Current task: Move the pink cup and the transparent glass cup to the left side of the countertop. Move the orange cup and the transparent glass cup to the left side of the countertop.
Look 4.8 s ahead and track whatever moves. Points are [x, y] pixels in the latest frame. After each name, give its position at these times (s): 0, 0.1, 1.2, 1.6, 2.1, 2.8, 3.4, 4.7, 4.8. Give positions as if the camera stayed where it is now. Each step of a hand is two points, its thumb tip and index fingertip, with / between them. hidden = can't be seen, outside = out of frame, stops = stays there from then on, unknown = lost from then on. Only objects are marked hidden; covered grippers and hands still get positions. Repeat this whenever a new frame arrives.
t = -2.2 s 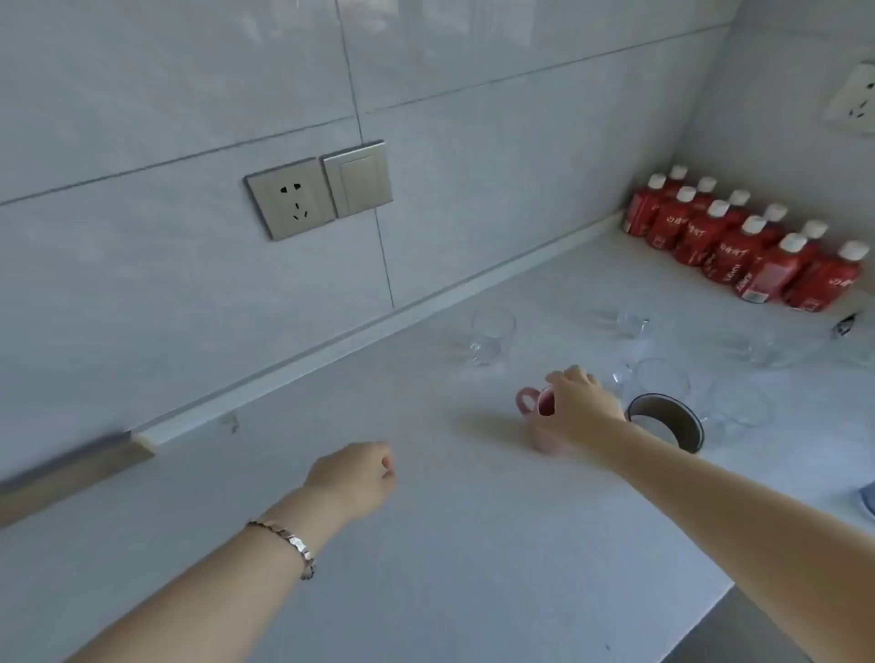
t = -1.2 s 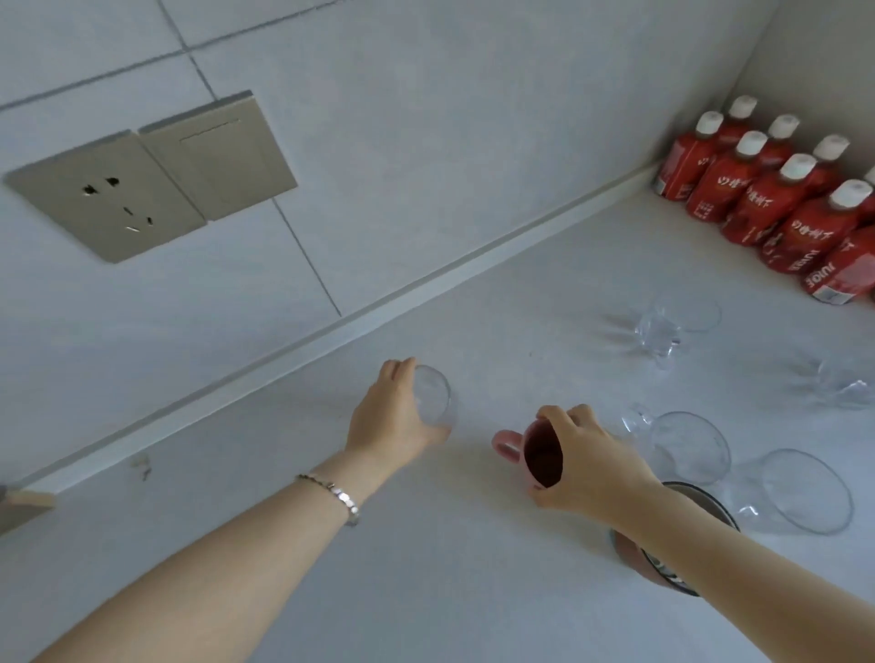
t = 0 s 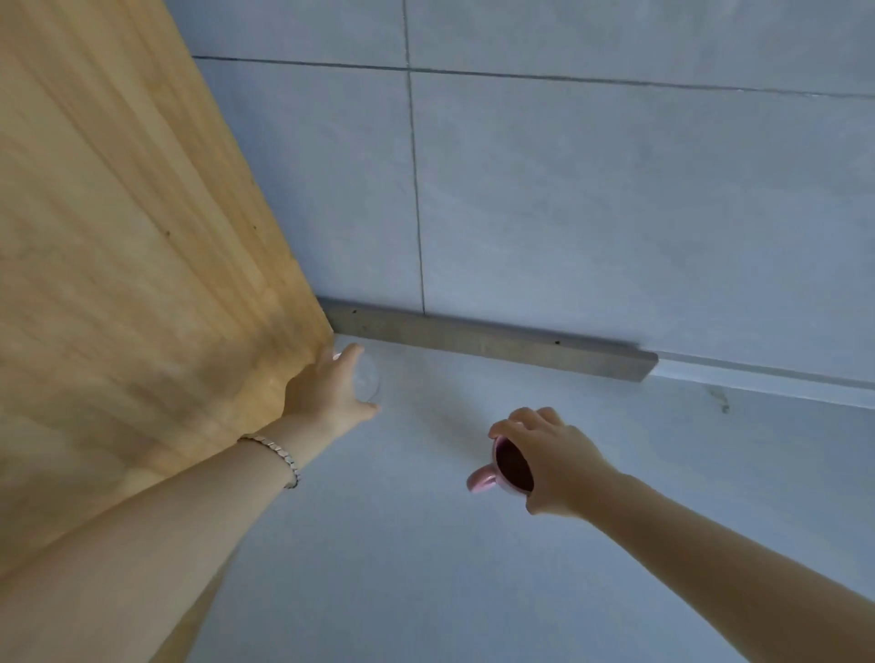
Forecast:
pink mug: [510, 465] [475, 434] [391, 347] [387, 340] stops
clear glass mug: [361, 380] [354, 360] [347, 343] [335, 347] stops
orange-banded cup: outside outside outside outside outside outside outside [457, 351] [457, 350]
clear glass mug: outside outside outside outside outside outside outside [515, 381] [503, 368]
left hand: [381, 408]/[361, 358] [368, 386]/[352, 340] [344, 396]/[317, 329] [498, 418]/[489, 420] outside outside outside [478, 364]/[454, 308] [476, 362]/[453, 304]
right hand: [522, 490]/[486, 427] [486, 448]/[449, 401] [400, 387]/[399, 305] [618, 495]/[611, 471] outside outside outside [518, 408]/[513, 342] [509, 396]/[499, 338]

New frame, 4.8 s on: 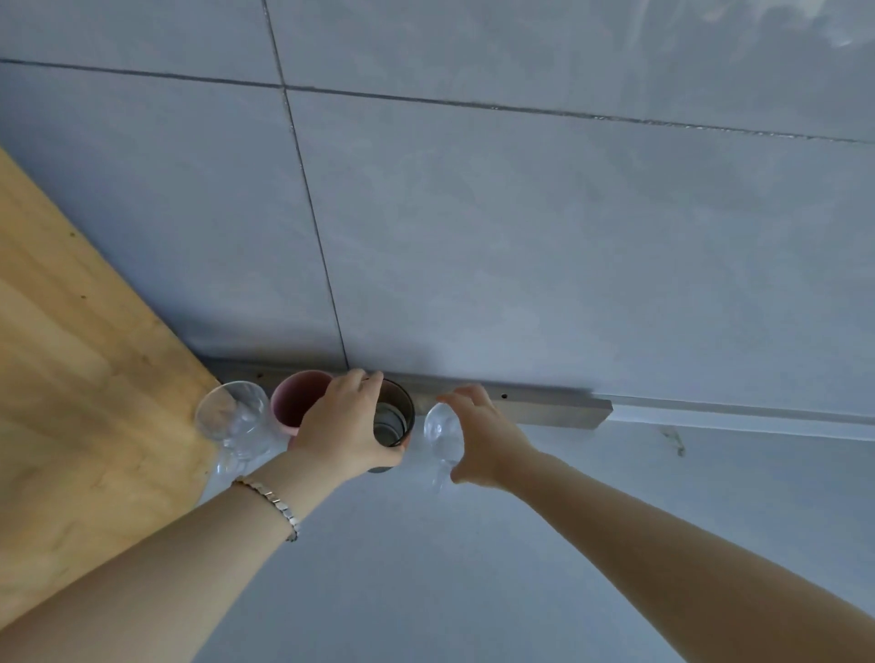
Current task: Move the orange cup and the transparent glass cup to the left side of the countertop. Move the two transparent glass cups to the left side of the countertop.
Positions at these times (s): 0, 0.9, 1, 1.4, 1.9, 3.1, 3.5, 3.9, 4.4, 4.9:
clear glass mug: outside outside outside outside outside outside outside [606, 515] [510, 448] [503, 428]
clear glass mug: outside outside outside outside outside outside [696, 645] [427, 585] [364, 575] [308, 576]
left hand: [411, 438]/[380, 364] [696, 609]/[705, 635] [807, 650]/outside outside outside outside outside/[737, 599] [474, 656]/[430, 531] [389, 625]/[355, 521] [327, 640]/[291, 534]
right hand: [453, 476]/[437, 400] outside outside outside outside outside outside [641, 535]/[578, 485] [538, 474]/[482, 407] [486, 460]/[516, 387]

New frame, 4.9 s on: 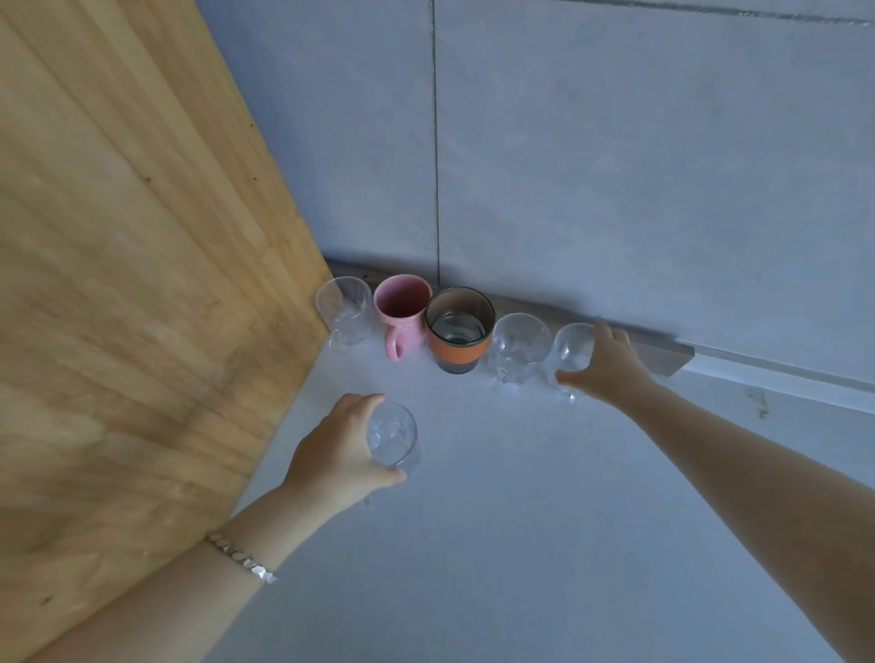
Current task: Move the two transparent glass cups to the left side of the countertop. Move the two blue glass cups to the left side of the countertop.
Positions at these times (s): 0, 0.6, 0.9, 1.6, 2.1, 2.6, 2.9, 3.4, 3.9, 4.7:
clear glass mug: [391, 436] [321, 379] [323, 382] hidden hidden hidden hidden hidden hidden [298, 380]
clear glass cup: outside outside outside outside outside outside outside outside outside [386, 401]
ribbed blue glass: hidden hidden hidden hidden hidden hidden hidden hidden outside [563, 550]
left hand: [405, 474]/[384, 396] [312, 413]/[316, 354] [333, 419]/[323, 335] outside outside outside outside unknown
right hand: [554, 378]/[596, 320] [577, 503]/[583, 483] [578, 514]/[577, 490] outside unknown

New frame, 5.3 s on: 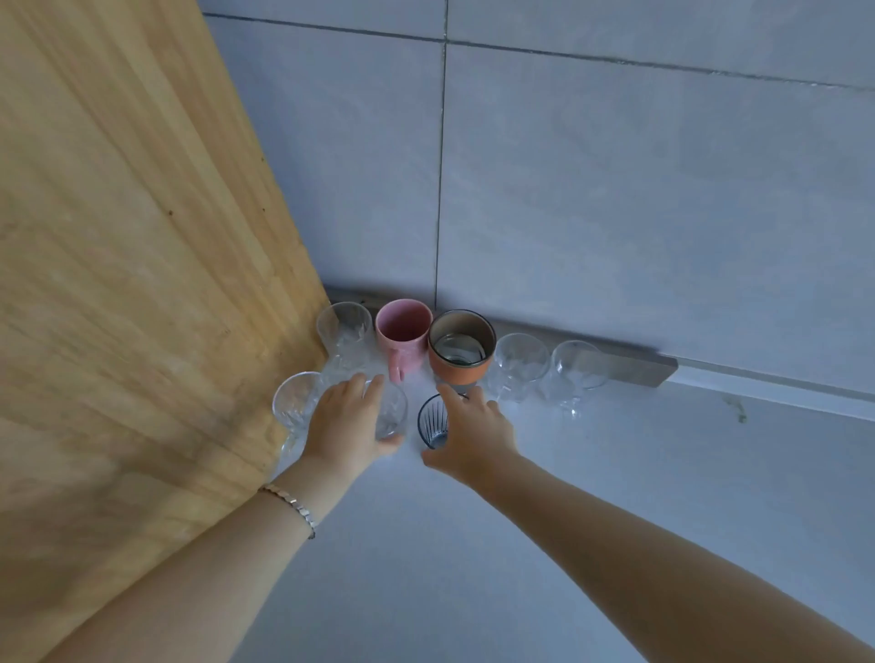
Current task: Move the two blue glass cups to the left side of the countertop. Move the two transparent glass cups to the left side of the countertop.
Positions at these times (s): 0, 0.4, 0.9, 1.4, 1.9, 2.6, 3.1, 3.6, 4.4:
clear glass cup: [387, 410] [378, 412] hidden hidden hidden hidden hidden hidden [378, 426]
left hand: [393, 465]/[370, 411] [379, 492]/[357, 417] [824, 586]/[795, 555] outside outside outside unknown
right hand: [425, 450]/[438, 382] [474, 483]/[496, 424] outside unknown

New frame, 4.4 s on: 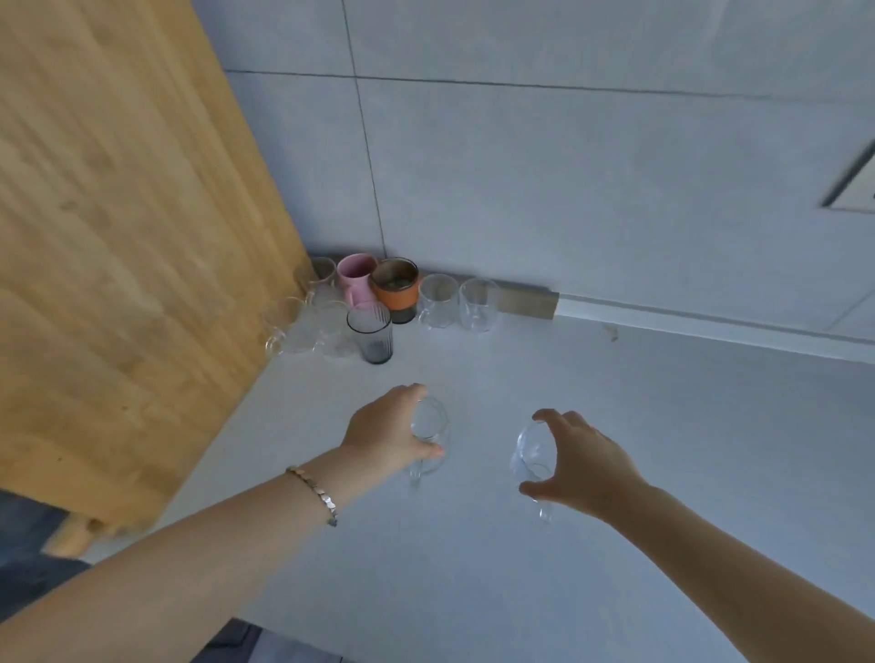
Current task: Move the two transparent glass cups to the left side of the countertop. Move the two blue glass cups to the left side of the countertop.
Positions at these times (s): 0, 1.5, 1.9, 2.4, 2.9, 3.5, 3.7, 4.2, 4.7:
glass mug with black logo: [427, 431] [415, 337] stops
wide clear glass mug: [537, 457] [462, 354] stops
left hand: [446, 446]/[427, 392] [460, 369]/[465, 346] [831, 560]/[814, 551] outside unknown
right hand: [514, 486]/[529, 410] [524, 402]/[537, 404] outside unknown

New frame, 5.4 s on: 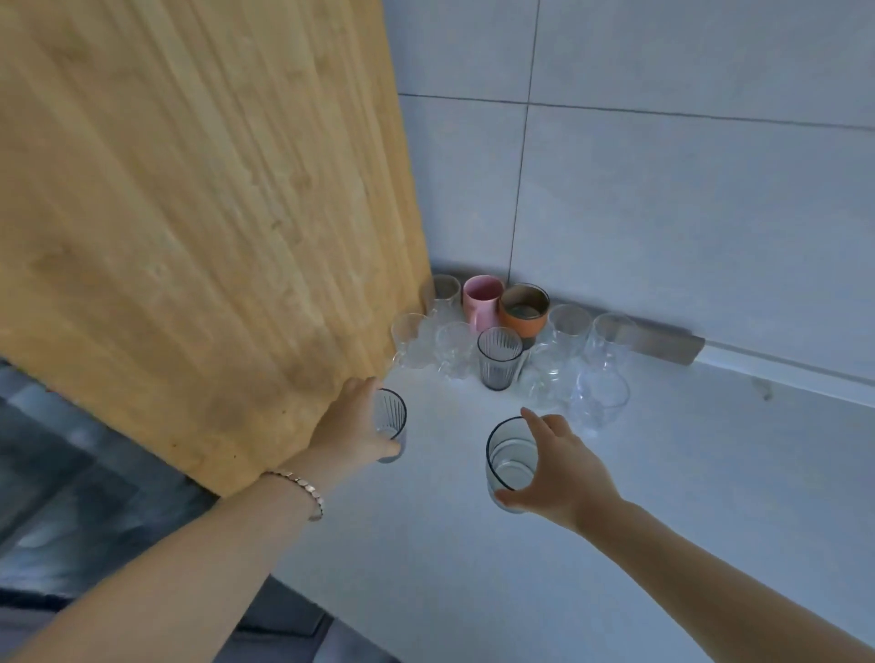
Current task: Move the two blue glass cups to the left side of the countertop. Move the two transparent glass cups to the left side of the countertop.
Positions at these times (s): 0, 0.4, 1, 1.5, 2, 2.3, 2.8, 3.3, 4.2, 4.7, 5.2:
ribbed blue glass: [388, 422] [402, 394] [392, 388] [367, 373] stops
wide blue glass: [514, 462] [468, 418] [427, 396] [412, 384] stops
left hand: [400, 447]/[383, 387] [398, 404]/[397, 360] [388, 390]/[388, 349] [544, 422]/[549, 409] outside unknown
right hand: [489, 491]/[520, 399] [431, 421]/[480, 364] [385, 396]/[453, 356] [584, 525]/[604, 508] unknown

